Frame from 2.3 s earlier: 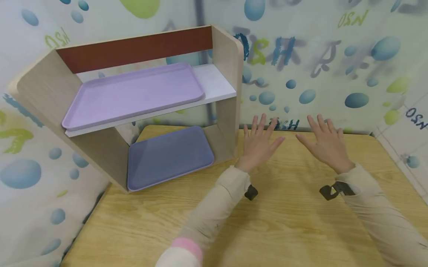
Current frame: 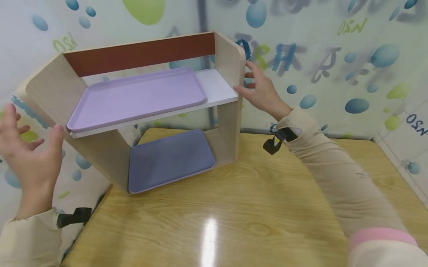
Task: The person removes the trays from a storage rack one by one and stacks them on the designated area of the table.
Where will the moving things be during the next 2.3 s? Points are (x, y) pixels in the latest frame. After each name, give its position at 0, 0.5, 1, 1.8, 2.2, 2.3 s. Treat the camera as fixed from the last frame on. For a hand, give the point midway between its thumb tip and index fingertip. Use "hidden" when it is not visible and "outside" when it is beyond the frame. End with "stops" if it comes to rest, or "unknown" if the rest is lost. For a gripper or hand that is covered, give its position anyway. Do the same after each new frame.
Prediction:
wooden storage rack: (156, 116) (156, 116) (156, 117) (157, 119) (164, 123) (169, 123)
light purple tray: (139, 98) (139, 98) (139, 98) (141, 99) (147, 102) (151, 101)
left hand: (31, 117) (50, 114) (57, 112) (59, 115) (64, 117) (68, 117)
right hand: (235, 73) (232, 75) (234, 77) (238, 80) (248, 83) (252, 85)

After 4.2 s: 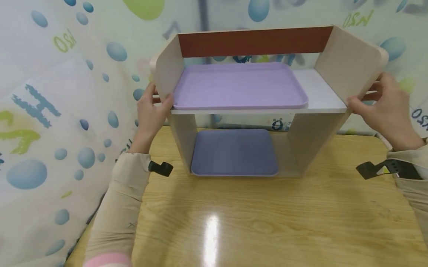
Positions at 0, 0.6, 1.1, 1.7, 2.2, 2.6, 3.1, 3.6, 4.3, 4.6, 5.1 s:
wooden storage rack: (257, 111) (268, 106) stops
light purple tray: (239, 86) (251, 82) (251, 81) (250, 81) (250, 81) (250, 81) (250, 81) (250, 81) (251, 80) (252, 80) (255, 80)
blue tray: (234, 152) (243, 148) stops
left hand: (164, 88) (179, 81) (181, 81) (179, 72) (178, 74) stops
right hand: (351, 88) (363, 82) (364, 85) (362, 85) (369, 92) (361, 100) (324, 88) (309, 84) (307, 85) (308, 85) (312, 85)

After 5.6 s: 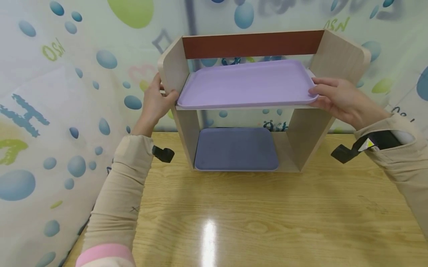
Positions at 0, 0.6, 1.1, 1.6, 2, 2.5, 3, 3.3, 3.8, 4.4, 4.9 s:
light purple tray: (247, 84) (258, 90) (266, 99) (275, 126) (282, 148) (276, 173) (267, 182) (257, 193) (254, 201) (253, 208) (251, 209)
right hand: (306, 84) (322, 91) (343, 105) unknown

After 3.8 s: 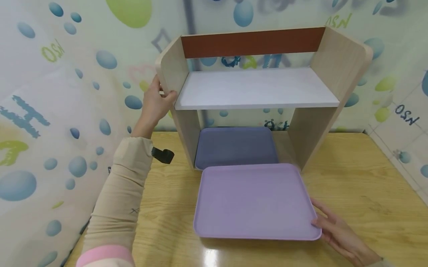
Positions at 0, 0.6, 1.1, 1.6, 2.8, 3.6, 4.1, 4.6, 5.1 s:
light purple tray: (253, 202) (251, 208) (248, 209) (249, 210) (241, 205) (237, 205) stops
right hand: (309, 211) (306, 218) (302, 219) (300, 217) (293, 217) (287, 188) (277, 164) (274, 155) (273, 157)

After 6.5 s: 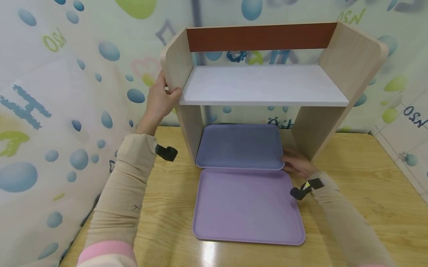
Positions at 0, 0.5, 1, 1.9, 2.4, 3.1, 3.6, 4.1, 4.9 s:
blue tray: (241, 146) (243, 147) (245, 151) (246, 165) (248, 175) (252, 189) (251, 197) (250, 199) (251, 201)
right hand: (278, 155) (280, 155) (285, 160) (294, 175) (298, 184) (303, 198) (305, 207) (304, 210) (304, 213)

